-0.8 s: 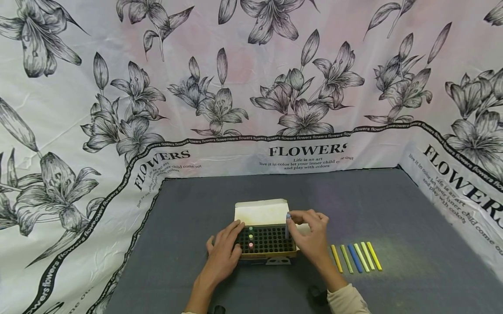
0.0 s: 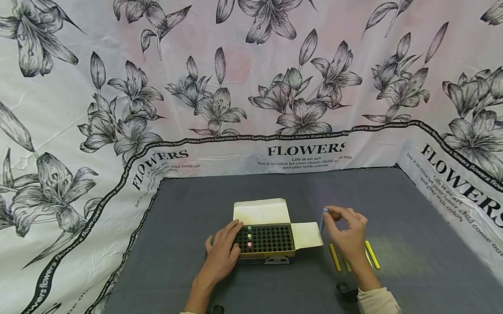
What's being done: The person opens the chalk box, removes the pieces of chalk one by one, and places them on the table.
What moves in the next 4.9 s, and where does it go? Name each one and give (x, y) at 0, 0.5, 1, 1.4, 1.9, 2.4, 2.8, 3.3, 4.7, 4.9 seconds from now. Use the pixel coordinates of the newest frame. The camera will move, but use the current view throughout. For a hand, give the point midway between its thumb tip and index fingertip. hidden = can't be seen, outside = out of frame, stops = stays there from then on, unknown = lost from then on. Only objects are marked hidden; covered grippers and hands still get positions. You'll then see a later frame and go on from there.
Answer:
light blue chalk stick: (323, 219) (346, 225) (367, 233) (376, 242) (380, 254) stops
right hand: (327, 213) (349, 216) (367, 222) (375, 231) (377, 239) (377, 240) (376, 230) (355, 215) (284, 224) (279, 226)

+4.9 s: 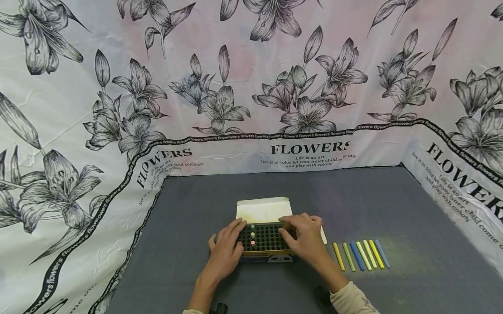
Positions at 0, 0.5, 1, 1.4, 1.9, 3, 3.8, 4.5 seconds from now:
right hand: (283, 225) (273, 229) (262, 240) (258, 243) (257, 244) (256, 240) (256, 239) (258, 235)

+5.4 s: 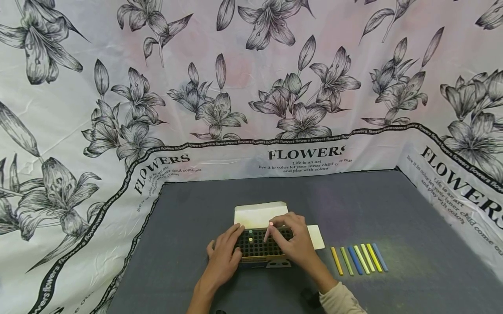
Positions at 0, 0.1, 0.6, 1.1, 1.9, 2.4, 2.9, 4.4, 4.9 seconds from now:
pink chalk stick: (268, 232) (271, 231) (283, 231) (298, 229) (334, 231) (355, 234) (378, 239) (386, 257) (386, 257)
right hand: (272, 225) (275, 225) (287, 223) (302, 221) (340, 222) (359, 225) (380, 227) (383, 236) (357, 219)

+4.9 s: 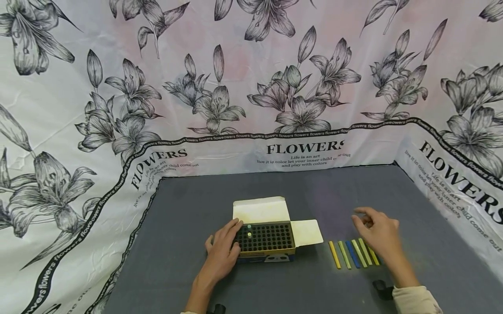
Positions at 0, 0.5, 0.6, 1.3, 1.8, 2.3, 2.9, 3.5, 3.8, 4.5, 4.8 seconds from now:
pale yellow chalk stick: (249, 235) (249, 235) (249, 235) (249, 235) (249, 235) (249, 234) (249, 234) (248, 230) (248, 228) (258, 227) (272, 225)
right hand: (355, 214) (329, 210) (324, 211) (285, 221) (263, 229) (254, 234) (253, 236) (251, 230) (251, 228) (262, 221) (275, 217)

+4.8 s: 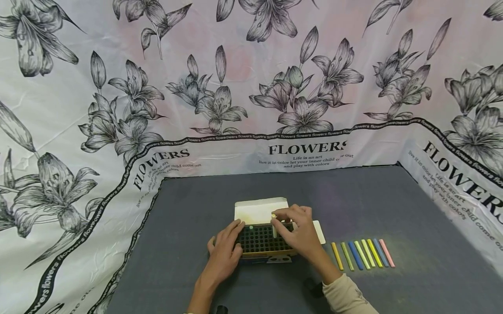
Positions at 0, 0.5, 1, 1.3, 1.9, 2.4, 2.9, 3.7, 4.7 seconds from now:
pale yellow chalk stick: (274, 226) (304, 220) (327, 220) (339, 222) (361, 226) (382, 233) (393, 248) (394, 253) hidden
right hand: (277, 218) (306, 213) (329, 212) (341, 214) (362, 217) (380, 222) (389, 234) (390, 239) (357, 215)

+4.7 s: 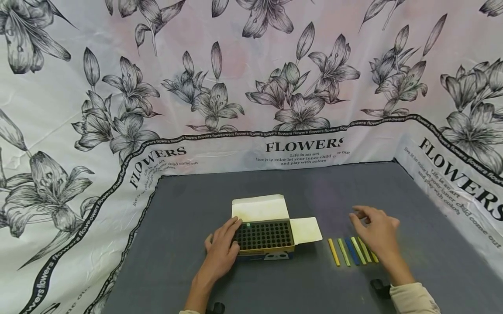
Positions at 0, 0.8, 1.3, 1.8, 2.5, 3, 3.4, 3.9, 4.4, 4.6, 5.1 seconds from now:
green chalk stick: (248, 224) (248, 224) (248, 224) (248, 224) (248, 224) (248, 225) (248, 225) (247, 223) (248, 222) (251, 220) (257, 217)
right hand: (354, 212) (311, 205) (292, 211) (268, 220) (253, 227) (252, 227) (252, 226) (250, 222) (251, 220) (252, 218) (259, 216)

